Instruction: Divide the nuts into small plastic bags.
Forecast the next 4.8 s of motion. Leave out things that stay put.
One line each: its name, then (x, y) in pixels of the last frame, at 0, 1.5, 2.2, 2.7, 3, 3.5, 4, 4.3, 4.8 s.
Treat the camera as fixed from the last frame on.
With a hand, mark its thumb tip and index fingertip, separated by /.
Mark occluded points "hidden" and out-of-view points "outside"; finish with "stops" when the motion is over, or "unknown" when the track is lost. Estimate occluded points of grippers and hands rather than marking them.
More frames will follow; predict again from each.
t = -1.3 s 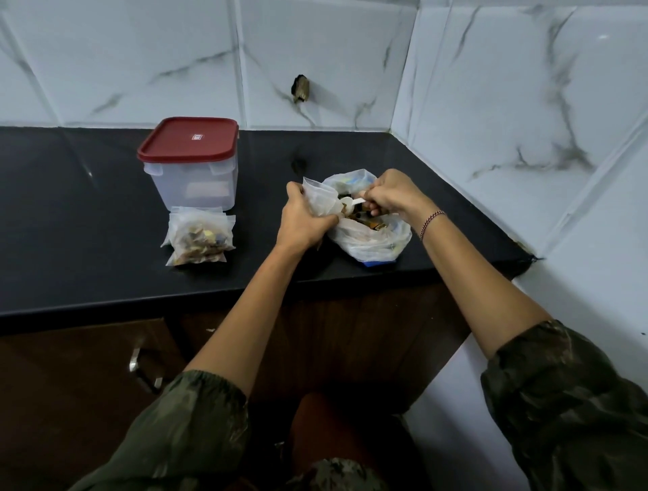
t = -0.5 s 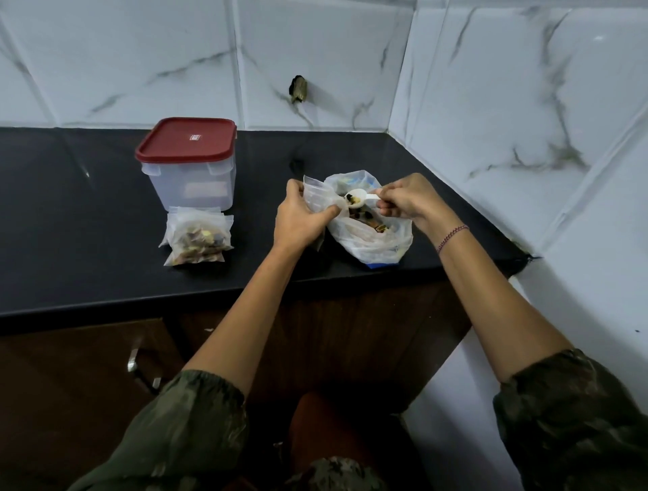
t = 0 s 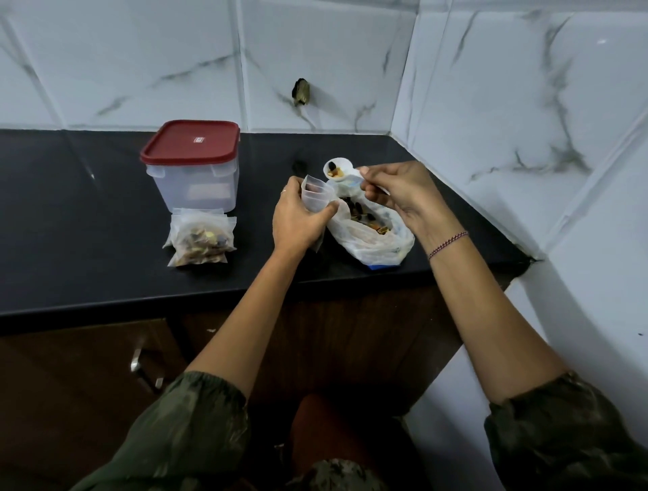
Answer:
white plastic measuring spoon: (347, 171) (324, 186) (323, 186) (323, 201) (319, 200) (322, 200) (332, 190) (334, 181) (321, 194)
small clear zip bag: (318, 197) (314, 203) (314, 203) (314, 206) (312, 203) (314, 210) (316, 205) (315, 201) (287, 207)
left hand: (338, 200)/(313, 189) (334, 205)/(313, 188) (334, 203)/(312, 185) (337, 207)/(315, 187) (333, 211)/(312, 180) (332, 214)/(315, 189) (334, 214)/(318, 184) (331, 214)/(318, 184) (306, 211)/(285, 183)
right hand: (360, 172)/(357, 175) (340, 196)/(338, 190) (342, 195)/(341, 190) (339, 205)/(336, 203) (336, 206)/(333, 204) (338, 203)/(335, 198) (347, 191)/(343, 185) (344, 189)/(343, 184) (322, 199)/(329, 200)

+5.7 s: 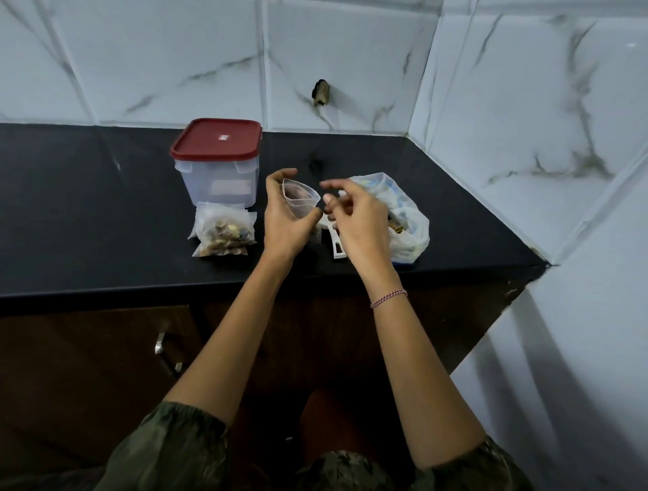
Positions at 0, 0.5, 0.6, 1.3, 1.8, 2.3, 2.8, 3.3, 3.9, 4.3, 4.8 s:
small clear zip bag: (301, 202) (305, 199) (311, 199) (316, 195) (315, 192) (310, 188) (310, 205) (308, 203) (317, 200) (279, 187) (229, 215)
left hand: (327, 204)/(299, 174) (330, 212)/(299, 168) (338, 212)/(299, 165) (293, 163)/(309, 190) (285, 170)/(300, 194) (284, 161)/(299, 186) (296, 177)/(297, 181) (286, 174)/(290, 179) (304, 173)/(306, 175) (251, 160)/(263, 181) (202, 179)/(196, 174)
right hand: (326, 193)/(323, 184) (335, 186)/(323, 189) (346, 175)/(335, 180) (338, 169)/(361, 156) (341, 165)/(330, 200) (305, 184)/(313, 176) (306, 180)/(307, 181) (317, 179)/(312, 179) (337, 175)/(323, 193) (300, 164)/(290, 183) (248, 184)/(247, 199)

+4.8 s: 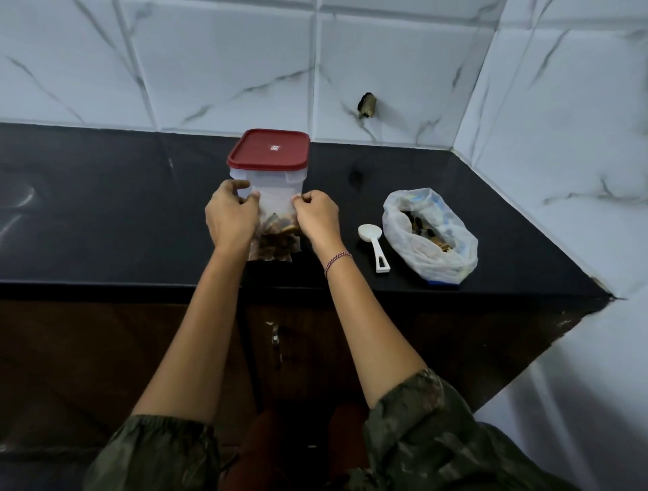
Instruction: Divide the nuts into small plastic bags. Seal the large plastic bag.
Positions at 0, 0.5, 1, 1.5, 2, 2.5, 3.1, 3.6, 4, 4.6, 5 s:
small clear zip bag: (275, 223) (266, 229) (277, 230) (285, 233) (283, 233) (285, 236) (322, 229) stops
left hand: (254, 188)/(248, 183) (243, 195)/(250, 193) (263, 213)/(268, 206) (270, 217)/(274, 207) (271, 216)/(274, 215) (262, 202)/(267, 218) (390, 227)/(384, 239) (428, 243)/(409, 222) (429, 235)/(402, 211) (432, 205)/(414, 203) (408, 190)/(405, 199)
right hand: (296, 194)/(294, 209) (290, 200)/(285, 193) (288, 218)/(292, 191) (302, 234)/(293, 213) (295, 231)/(287, 220) (300, 219)/(296, 201) (432, 201)/(441, 199) (456, 238)/(453, 237) (466, 223)/(486, 205) (448, 232)/(460, 212) (456, 230)/(479, 211)

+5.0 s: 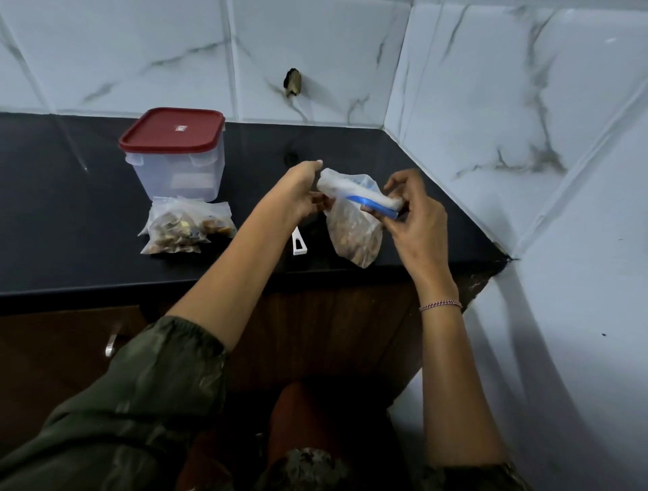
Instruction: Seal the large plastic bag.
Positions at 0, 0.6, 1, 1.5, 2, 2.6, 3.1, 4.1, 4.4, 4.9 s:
large plastic bag of nuts with blue zipper: (354, 217) (356, 203) (358, 204) (371, 207) (377, 188) (378, 169) (367, 168) (355, 161) (358, 147) (354, 123)
left hand: (324, 168)/(324, 178) (326, 162)/(329, 172) (347, 161)/(344, 163) (329, 181)/(333, 177) (335, 160)/(330, 159) (328, 129)/(330, 131) (304, 134)/(316, 118) (307, 148)/(298, 141) (309, 186)/(300, 174) (271, 180)/(274, 176)
right hand: (362, 205)/(383, 186) (377, 213)/(372, 196) (388, 192)/(397, 173) (435, 183)/(424, 190) (435, 167)/(428, 166) (438, 139)/(442, 127) (459, 139)/(439, 128) (319, 63)/(330, 71) (334, 18)/(344, 49) outside

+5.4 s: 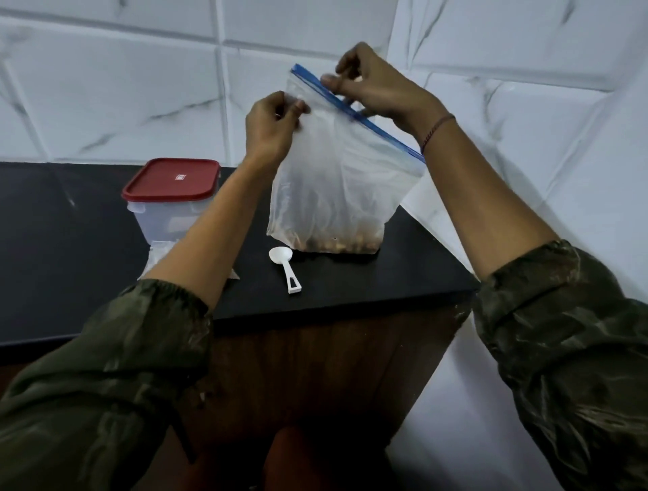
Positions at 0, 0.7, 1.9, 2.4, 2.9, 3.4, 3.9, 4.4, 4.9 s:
large plastic bag of nuts with blue zipper: (334, 172) (339, 179) (360, 192) (355, 192) (361, 187) (365, 187) (360, 195) (359, 201) (359, 216)
left hand: (300, 103)/(304, 112) (296, 81)/(273, 37) (441, 109)/(415, 100) (376, 135)/(359, 134) (421, 127)/(408, 107) (391, 115)/(375, 118) (392, 111)/(383, 123) (379, 123)/(379, 126) (377, 150)/(373, 145)
right hand: (322, 76)/(339, 75) (398, 104)/(393, 108) (400, 233)/(406, 239) (406, 232)/(412, 238) (421, 181)/(449, 174) (455, 125)/(459, 124) (389, 139)/(406, 120) (397, 131)/(405, 125) (386, 165)/(388, 157)

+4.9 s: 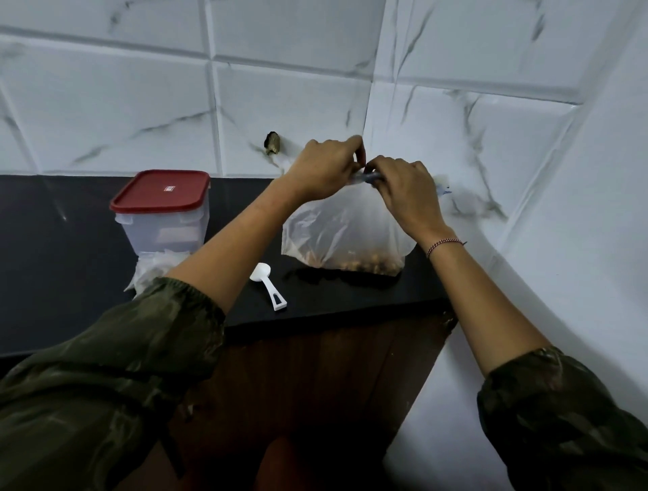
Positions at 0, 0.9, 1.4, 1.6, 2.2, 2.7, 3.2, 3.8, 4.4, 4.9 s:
large plastic bag of nuts with blue zipper: (344, 225) (345, 243) (340, 248) (340, 250) (339, 260) (337, 258) (345, 272) (333, 271) stops
left hand: (360, 161)/(356, 156) (354, 210)/(340, 200) (332, 215)/(329, 215) (335, 219)/(334, 215) (344, 242)/(332, 246) (323, 262)/(331, 241) (316, 240)/(324, 235) (341, 266)/(326, 238) (343, 270)/(329, 250) (336, 265)/(327, 243)
right hand: (369, 175)/(371, 168) (357, 209)/(363, 210) (353, 248)/(361, 221) (356, 245)/(361, 238) (356, 239)/(360, 241) (350, 245)/(356, 245) (345, 246)/(347, 248) (339, 243)/(326, 228) (331, 233)/(322, 243) (330, 238)/(322, 239)

